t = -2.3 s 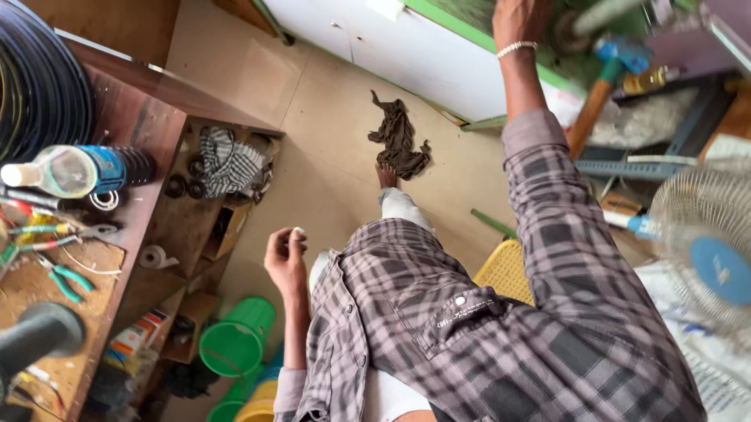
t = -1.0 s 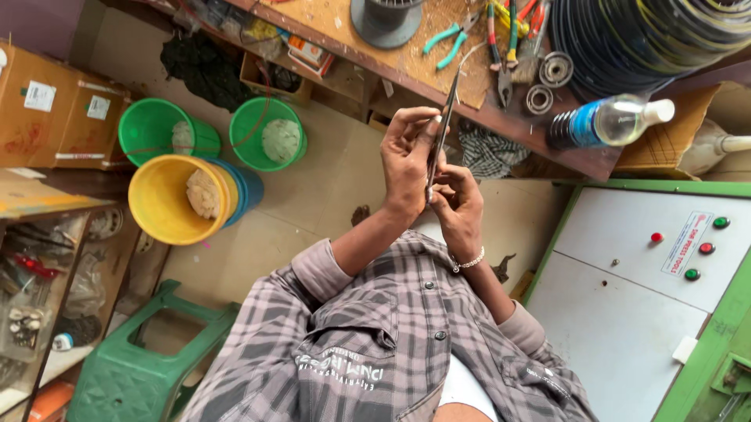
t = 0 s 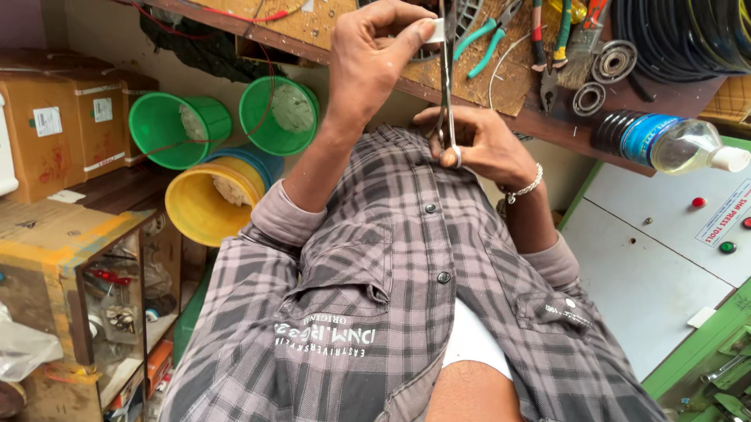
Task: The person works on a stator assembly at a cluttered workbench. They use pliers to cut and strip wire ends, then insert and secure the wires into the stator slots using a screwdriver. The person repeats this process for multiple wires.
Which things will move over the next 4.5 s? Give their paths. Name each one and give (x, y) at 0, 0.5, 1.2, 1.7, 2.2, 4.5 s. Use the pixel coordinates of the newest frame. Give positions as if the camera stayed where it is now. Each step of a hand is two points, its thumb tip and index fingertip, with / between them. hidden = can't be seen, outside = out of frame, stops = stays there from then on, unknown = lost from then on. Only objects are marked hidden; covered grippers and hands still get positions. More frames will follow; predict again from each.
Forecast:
metal scissors: (446, 82) (442, 89) (454, 93) (504, 54) (483, 53) (483, 53)
small white insulation paper piece: (435, 30) (441, 41) (448, 44) (430, 79) (437, 60) hidden
copper-wound stator with shaft: hidden hidden hidden outside outside (400, 6)
left hand: (426, 25)/(431, 19) (435, 34)/(438, 32) (443, 31)/(444, 35) (421, 73)/(427, 63) (429, 56)/(427, 50) outside
right hand: (437, 161)/(420, 122) (421, 166)/(413, 124) (430, 155)/(429, 123) (504, 92)/(519, 83) (513, 50)/(509, 33) outside

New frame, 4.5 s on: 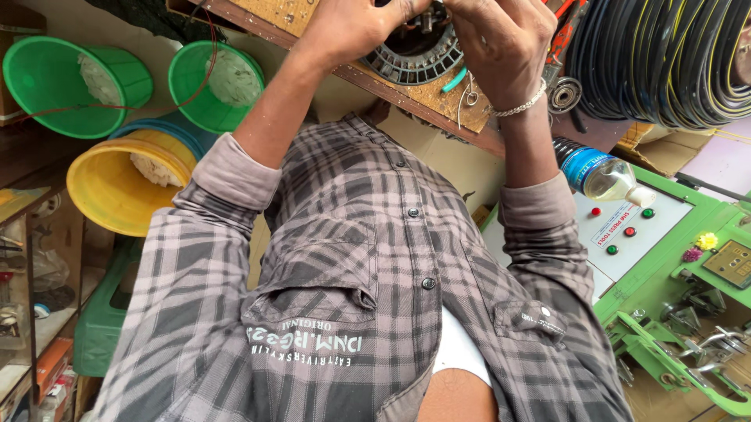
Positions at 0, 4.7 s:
copper-wound stator with shaft: (420, 16) (436, 4)
left hand: (422, 4)/outside (438, 30)/outside

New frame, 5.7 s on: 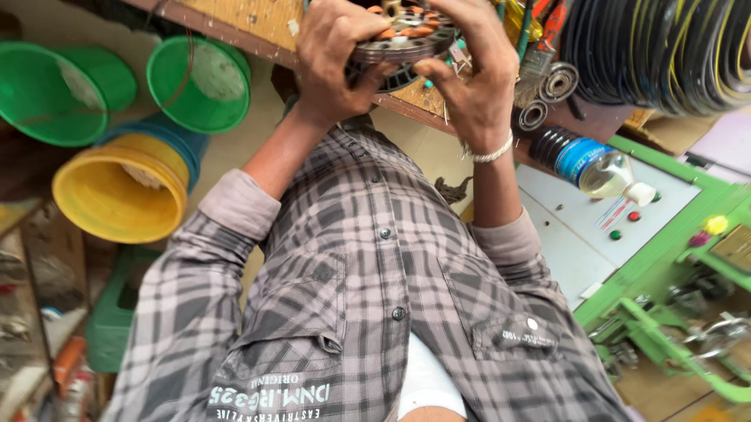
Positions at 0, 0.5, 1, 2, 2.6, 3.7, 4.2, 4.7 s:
copper-wound stator with shaft: (401, 35) (446, 33) (416, 35) (372, 46) (362, 43) (361, 23) (353, 32) (360, 35)
green-handled screwdriver: hidden hidden hidden (460, 75) (447, 67) outside (440, 0) (459, 19)
left hand: (405, 62)/(381, 24) (423, 52)/(417, 18) (412, 51)/(387, 16) (402, 61)/(375, 25) (400, 57)/(373, 26) (376, 25)/outside (378, 35)/(360, 2) (380, 30)/(367, 2)

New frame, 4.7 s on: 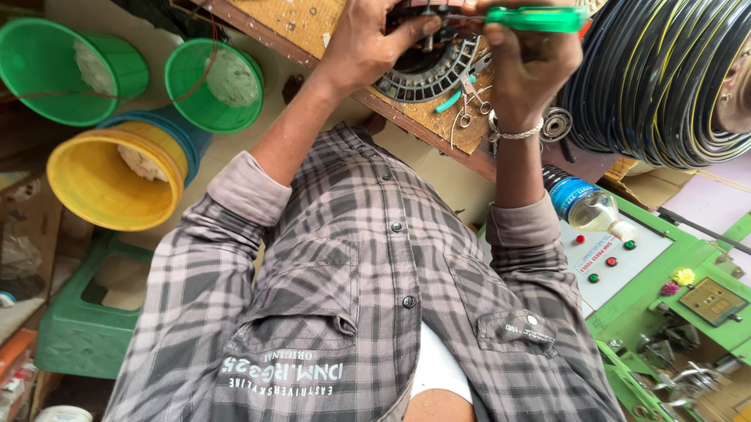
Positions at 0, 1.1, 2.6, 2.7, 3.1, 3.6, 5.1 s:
metal scissors: (469, 91) (469, 91) (469, 91) (469, 91) (469, 91) (487, 99) (481, 129)
small white insulation paper piece: hidden hidden hidden hidden hidden (282, 33) (482, 74)
copper-wound stator with shaft: (432, 16) (468, 13) hidden (439, 40) stops
green-handled screwdriver: (514, 19) (568, 16) hidden hidden hidden hidden hidden
left hand: (433, 26)/(426, 1) (451, 28)/outside unknown
right hand: (498, 21)/(516, 1) (548, 18)/(569, 2) unknown

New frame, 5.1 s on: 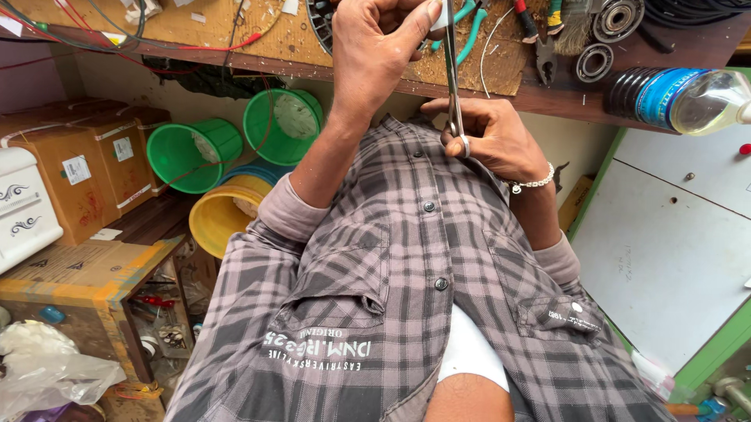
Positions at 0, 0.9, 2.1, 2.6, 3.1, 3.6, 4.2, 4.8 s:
metal scissors: (452, 70) (450, 79) (452, 71) (448, 78) (498, 20) (484, 5) stops
small white insulation paper piece: (440, 16) (436, 23) (446, 21) (437, 24) (419, 34) (427, 61) (419, 69) (411, 58)
left hand: (432, 4)/(435, 2) (429, 5)/(433, 10) (437, 14)/(441, 4) (427, 11)/(430, 16) (407, 36)/(409, 25) (415, 69)/(414, 65) (412, 73)/(418, 68) (407, 60)/(401, 58)
right hand: (440, 153)/(427, 112) (437, 146)/(432, 119) (432, 166)/(424, 113) (430, 153)/(427, 121) (494, 55)/(513, 43) (434, 62)/(437, 37) (425, 70)/(429, 72) (415, 53)/(421, 48)

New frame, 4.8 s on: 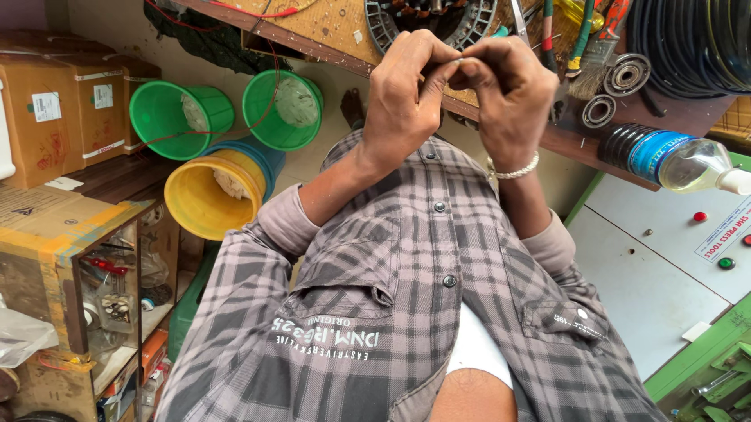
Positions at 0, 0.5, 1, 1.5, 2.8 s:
left hand: (457, 60)/(452, 56) (465, 56)/(471, 38) (436, 70)/(440, 58) (430, 85)/(435, 82) (437, 88)/(437, 75)
right hand: (465, 55)/(469, 52) (478, 52)/(492, 38) (451, 69)/(459, 54) (445, 95)/(444, 91) (440, 88)/(440, 82)

